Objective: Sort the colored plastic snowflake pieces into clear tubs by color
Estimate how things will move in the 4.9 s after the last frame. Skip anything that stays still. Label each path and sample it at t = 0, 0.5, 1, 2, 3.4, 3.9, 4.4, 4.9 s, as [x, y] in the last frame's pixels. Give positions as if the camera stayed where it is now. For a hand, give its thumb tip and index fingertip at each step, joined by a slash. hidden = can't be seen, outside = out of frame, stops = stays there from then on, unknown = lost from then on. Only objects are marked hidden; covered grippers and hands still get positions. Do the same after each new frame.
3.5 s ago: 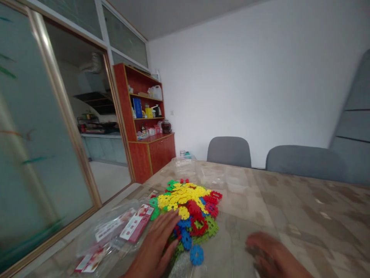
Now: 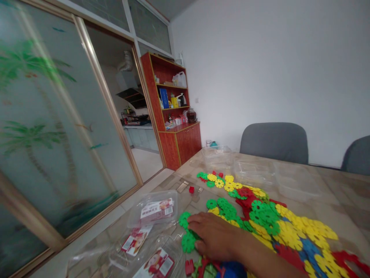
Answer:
pile of colored snowflake pieces: [260, 228] [263, 229] [260, 221] [249, 228] [272, 248] [264, 246] [262, 246] [253, 243]
small clear lid with label: [155, 263] [151, 210] [186, 168] [187, 174] stops
right hand: [197, 248]/[189, 235] [190, 240]/[186, 228] [210, 272]/[207, 264] [248, 207]/[246, 205] [290, 239]/[276, 226] unknown

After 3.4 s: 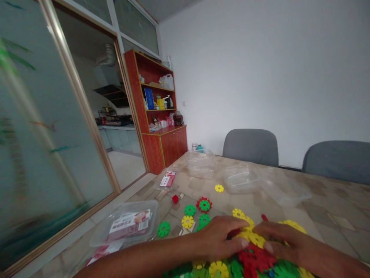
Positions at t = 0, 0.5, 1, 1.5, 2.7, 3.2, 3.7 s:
pile of colored snowflake pieces: [246, 251] [239, 250] [237, 250] [230, 248] [277, 276] [273, 274] [268, 271]
left hand: [245, 241]/[249, 226] [191, 266]/[183, 226] [195, 255]/[187, 220] [197, 255]/[189, 220] [275, 268]/[265, 239] unknown

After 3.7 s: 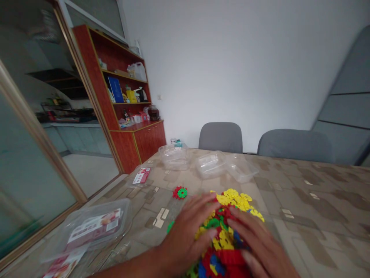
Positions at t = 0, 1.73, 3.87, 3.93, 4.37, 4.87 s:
pile of colored snowflake pieces: [223, 232] [223, 243] [224, 225] [224, 224] [213, 231] [218, 227]
left hand: [213, 228]/[218, 203] [188, 236]/[198, 219] outside/[231, 253] [224, 277]/[228, 243] [205, 198]/[207, 190] [210, 172]/[212, 168]
right hand: [239, 252]/[227, 224] [266, 246]/[254, 222] unknown

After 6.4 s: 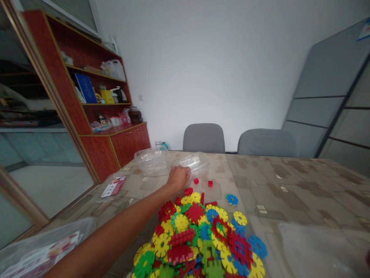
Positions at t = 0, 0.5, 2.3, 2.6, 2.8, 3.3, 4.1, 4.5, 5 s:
pile of colored snowflake pieces: [197, 239] [197, 239] [197, 239] [197, 239] [197, 239] [197, 239] [194, 233] [193, 233] [189, 228]
large clear plastic tub: [271, 192] [273, 200] [261, 182] stops
small clear plastic tub: [193, 164] [192, 164] [211, 167] [210, 168] [214, 166] [234, 158] [215, 183] [218, 181] [214, 179]
small clear plastic tub: hidden hidden [211, 174] [209, 174] [211, 174] [215, 168] [214, 163] stops
left hand: [191, 176]/[188, 174] [191, 175]/[189, 174] [198, 178]/[197, 163] [199, 182]/[199, 165] [201, 180]/[200, 162] [205, 173]/[202, 168] [204, 217]/[211, 210] [202, 218]/[211, 211] [156, 159]/[157, 155]

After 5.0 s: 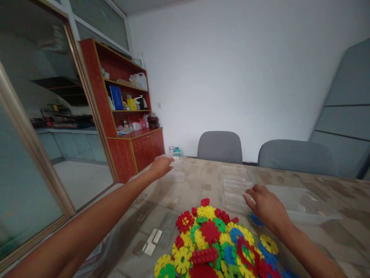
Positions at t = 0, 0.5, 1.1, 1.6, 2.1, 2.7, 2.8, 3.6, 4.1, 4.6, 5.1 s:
pile of colored snowflake pieces: [213, 245] [213, 245] [213, 245] [213, 245] [213, 245] [213, 245] [213, 245] [213, 245] [215, 275] outside outside
small clear plastic tub: [173, 164] [200, 158] [204, 170] stops
small clear plastic tub: [172, 175] [172, 175] [172, 175] [175, 177] [200, 183] [200, 183] [201, 184] [194, 190] [193, 199] stops
left hand: [176, 164]/[176, 161] [195, 162]/[194, 158] [194, 172]/[195, 165] [171, 178]/[170, 177] [195, 191]/[198, 191] [204, 178]/[205, 174] [205, 180]/[205, 175] [200, 181]/[202, 176] [211, 239]/[212, 218] [210, 251]/[215, 231] [210, 273]/[217, 240]
right hand: [247, 194]/[248, 197] [246, 192]/[242, 193] [245, 204]/[237, 204] [241, 205]/[235, 200] [241, 195]/[235, 196] [233, 189]/[232, 184] [233, 191]/[231, 186] [232, 187]/[229, 183] [225, 237]/[220, 216] [233, 257]/[223, 230] [248, 272]/[233, 240]

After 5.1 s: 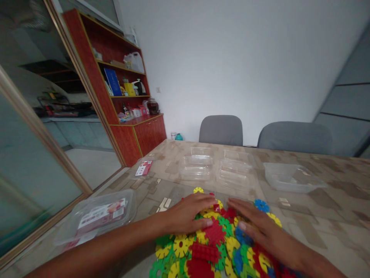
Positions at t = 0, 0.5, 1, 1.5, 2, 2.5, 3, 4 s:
pile of colored snowflake pieces: [215, 239] [210, 237] [212, 230] [214, 223] stops
large clear plastic tub: [292, 178] [292, 178] [292, 178] [291, 183] [293, 189] [293, 189] [293, 189] [287, 188]
right hand: [241, 224]/[230, 204] [250, 243]/[241, 216] [276, 198]/[269, 185] [286, 193]/[276, 193] [245, 169]/[243, 164] [238, 172]/[236, 169] [240, 170]/[238, 167] [284, 194]/[279, 188]

